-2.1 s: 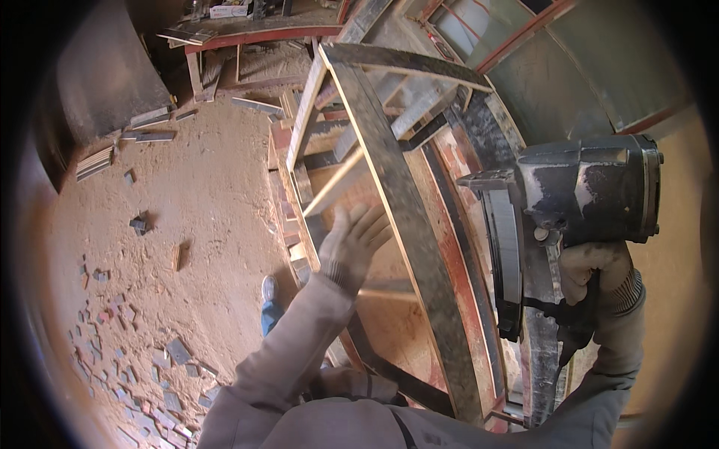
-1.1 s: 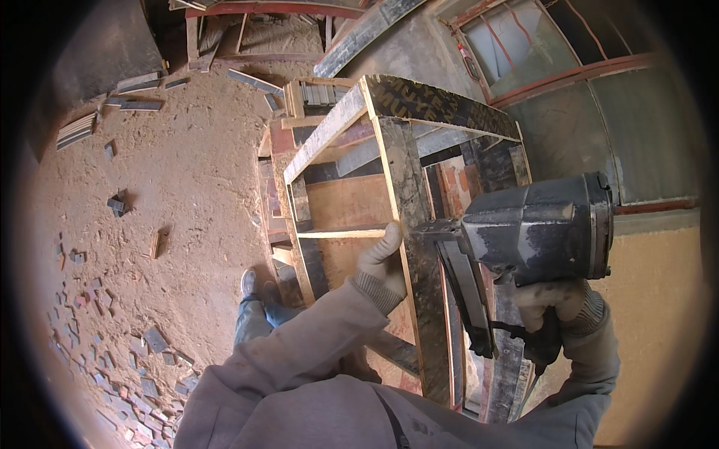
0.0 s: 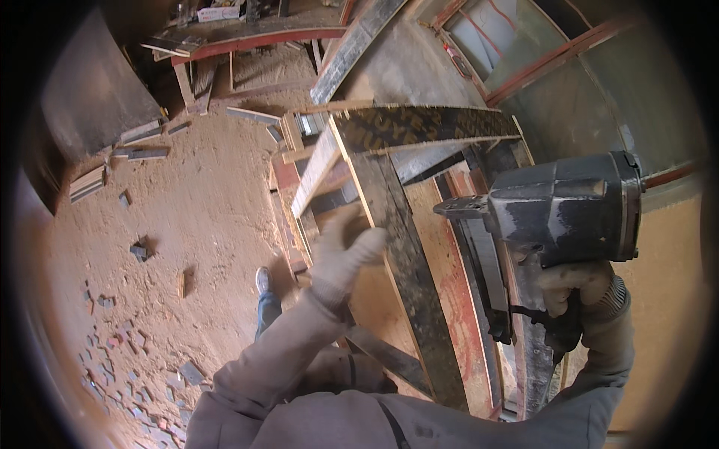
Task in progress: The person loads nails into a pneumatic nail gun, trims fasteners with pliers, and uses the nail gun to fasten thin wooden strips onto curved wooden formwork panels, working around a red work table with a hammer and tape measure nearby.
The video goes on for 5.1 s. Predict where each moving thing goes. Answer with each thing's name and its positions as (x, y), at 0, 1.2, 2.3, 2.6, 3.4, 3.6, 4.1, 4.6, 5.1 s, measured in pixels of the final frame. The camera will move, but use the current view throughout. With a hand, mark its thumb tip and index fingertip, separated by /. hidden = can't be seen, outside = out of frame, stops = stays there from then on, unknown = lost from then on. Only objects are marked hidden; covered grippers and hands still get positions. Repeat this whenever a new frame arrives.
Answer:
black pneumatic nail gun: (550, 217) (482, 114) (486, 153) (498, 167) (508, 205) (505, 207) (518, 145) (507, 132) (513, 143)
left hand: (376, 233)/(368, 218) (410, 233)/(415, 214) (403, 229)/(397, 246) (404, 237)/(395, 246) (396, 271)/(397, 248) (394, 287)/(397, 246) (303, 79)/(312, 107) (419, 113)/(430, 154) (428, 124)/(444, 146)
right hand: (549, 280)/(540, 269) (486, 161)/(490, 182) (492, 203)/(495, 220) (497, 214)/(507, 238) (514, 247)/(510, 264) (529, 251)/(498, 238) (519, 180)/(517, 196) (472, 124)/(476, 130) (479, 127)/(484, 132)

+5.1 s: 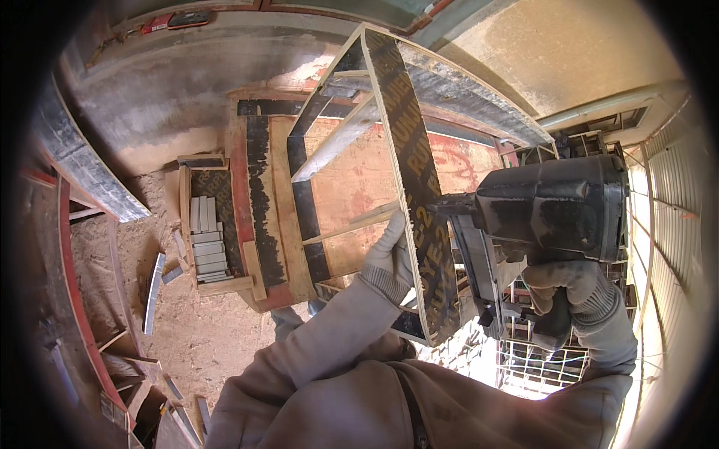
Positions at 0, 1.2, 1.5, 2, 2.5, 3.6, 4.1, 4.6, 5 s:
black pneumatic nail gun: (537, 219) (528, 220) (528, 219) (535, 217) (540, 216) (529, 211) (542, 127) (508, 106) (502, 102)
left hand: (394, 214)/(425, 207) (396, 228)/(427, 219) (397, 227)/(428, 219) (396, 225)/(427, 220) (393, 221)/(429, 217) (296, 208)/(324, 202) (338, 107)/(391, 123) (375, 106)/(404, 105) (369, 103)/(396, 101)
right hand: (538, 276)/(548, 286) (550, 244)/(536, 275) (527, 268)/(532, 278) (528, 274)/(536, 274) (534, 269)/(539, 271) (529, 256)/(533, 265) (554, 161)/(543, 194) (523, 129)/(520, 155) (517, 129)/(519, 152)

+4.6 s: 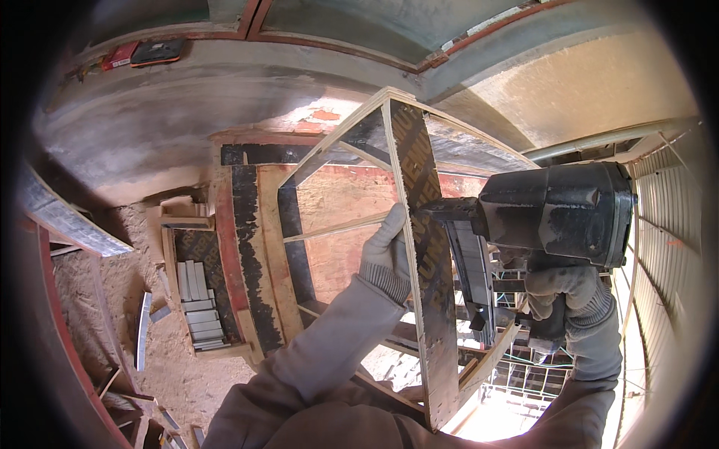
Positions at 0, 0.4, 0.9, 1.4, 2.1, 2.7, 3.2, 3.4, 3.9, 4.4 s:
black pneumatic nail gun: (541, 222) (538, 222) (546, 213) (598, 313) (414, 448) (424, 437) outside outside (370, 419) (346, 416)
left hand: (394, 210)/(424, 201) (388, 206)/(420, 206) (345, 203)/(427, 201) (441, 255)/(418, 210) (461, 254)/(444, 227) (468, 237)/(440, 204) (478, 252)/(451, 218) (475, 254)/(450, 223) (480, 262)/(452, 236) (477, 270)/(453, 244)
right hand: (553, 257)/(540, 278) (548, 265)/(542, 282) (537, 264)/(526, 261) (571, 356)/(563, 356) (400, 448)/outside (409, 441)/outside outside outside (354, 439)/(394, 427) (337, 433)/(374, 422)

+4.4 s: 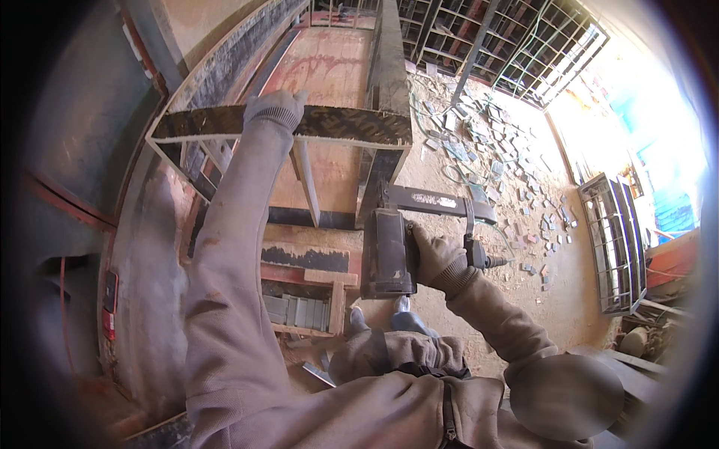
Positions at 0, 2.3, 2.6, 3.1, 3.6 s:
black pneumatic nail gun: (395, 241) (407, 232) (404, 231) (402, 230) (456, 233)
left hand: (302, 91)/(282, 106) (273, 87)/(265, 87) (253, 85)/(245, 90) (227, 92)/(218, 103) (219, 112)/(214, 128)
right hand: (413, 257)/(415, 220) (401, 245)/(400, 245) (399, 242)/(404, 247) (403, 243)/(406, 246) (455, 236)/(451, 231)

